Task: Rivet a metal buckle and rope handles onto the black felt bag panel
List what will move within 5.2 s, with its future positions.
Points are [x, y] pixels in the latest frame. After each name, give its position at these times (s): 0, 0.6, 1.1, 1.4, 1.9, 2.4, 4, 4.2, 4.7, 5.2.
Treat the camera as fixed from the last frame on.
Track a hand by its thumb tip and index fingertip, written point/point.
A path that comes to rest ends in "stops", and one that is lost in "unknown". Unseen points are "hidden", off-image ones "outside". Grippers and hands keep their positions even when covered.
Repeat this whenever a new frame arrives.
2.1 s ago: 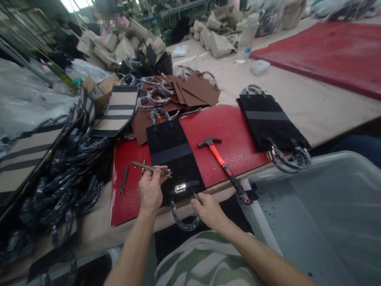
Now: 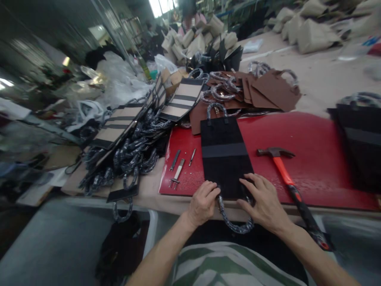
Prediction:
claw hammer with orange and black handle: [290, 187] [290, 187] [290, 187] [290, 187] [290, 187] [290, 187] hidden [290, 200] [288, 184] [288, 184]
flat dark metal chisel punch: [175, 160] [175, 160] [174, 156] [195, 165] [214, 182] [219, 184] [227, 183] [225, 182] [223, 183] [220, 184]
left hand: [212, 196]/[221, 190] [173, 161]/[169, 163] [179, 162]/[175, 162] [201, 169]/[195, 164] [221, 185]/[221, 182] [224, 187]/[226, 184] [227, 187]/[230, 185] [226, 187]/[229, 186] stops

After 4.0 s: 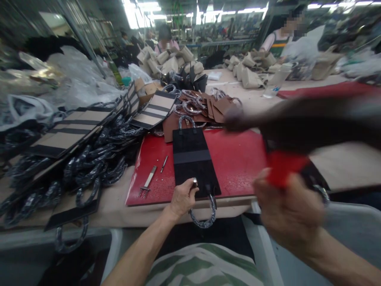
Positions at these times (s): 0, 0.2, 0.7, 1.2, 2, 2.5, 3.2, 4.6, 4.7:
claw hammer with orange and black handle: hidden [236, 190] [237, 179] stops
flat dark metal chisel punch: [195, 184] [193, 183] [191, 184] [189, 185] [189, 182] [193, 183] [185, 177] [195, 184] [195, 184]
left hand: [194, 188]/[197, 185] [194, 188]/[196, 186] [195, 188]/[196, 185] [193, 187]/[194, 185] [194, 185]/[195, 183] [197, 186]/[199, 183] [192, 181]/[192, 179] [198, 187]/[200, 185] [198, 187]/[200, 185]

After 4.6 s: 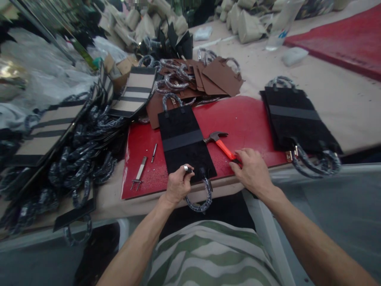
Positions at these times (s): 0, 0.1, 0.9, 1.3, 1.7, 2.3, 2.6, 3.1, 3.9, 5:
claw hammer with orange and black handle: [233, 159] [234, 158] [237, 167] [246, 172] [229, 179] [239, 159] stops
flat dark metal chisel punch: [187, 169] [187, 169] [191, 167] [192, 168] [190, 169] [191, 167] [159, 154] [147, 159] hidden [148, 165]
thin round metal hole punch: [154, 152] [154, 152] [154, 152] [154, 152] [154, 152] [154, 152] [154, 152] [154, 152] [156, 147] [184, 167]
left hand: [191, 172]/[193, 169] [191, 172]/[193, 170] [191, 171]/[194, 169] [192, 172]/[195, 169] [192, 172]/[195, 168] [193, 172]/[195, 168] [165, 155]/[167, 154] [147, 165]/[145, 165] [158, 145]/[158, 149] [186, 169]/[188, 168]
right hand: [230, 163]/[232, 156] [234, 164]/[236, 158] [235, 168]/[243, 178] [252, 171]/[256, 182] [234, 177]/[242, 185] [207, 166]/[207, 152] [198, 179]/[195, 159] stops

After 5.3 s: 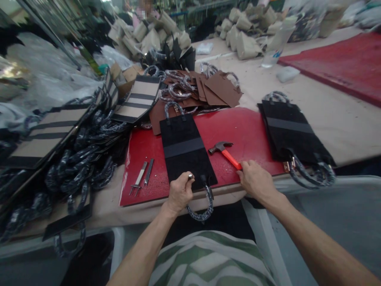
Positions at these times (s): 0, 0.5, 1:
claw hammer with orange and black handle: [240, 167] [246, 158] [236, 183]
right hand: [239, 170]/[240, 169] [237, 169]/[240, 179] [239, 183]/[239, 190]

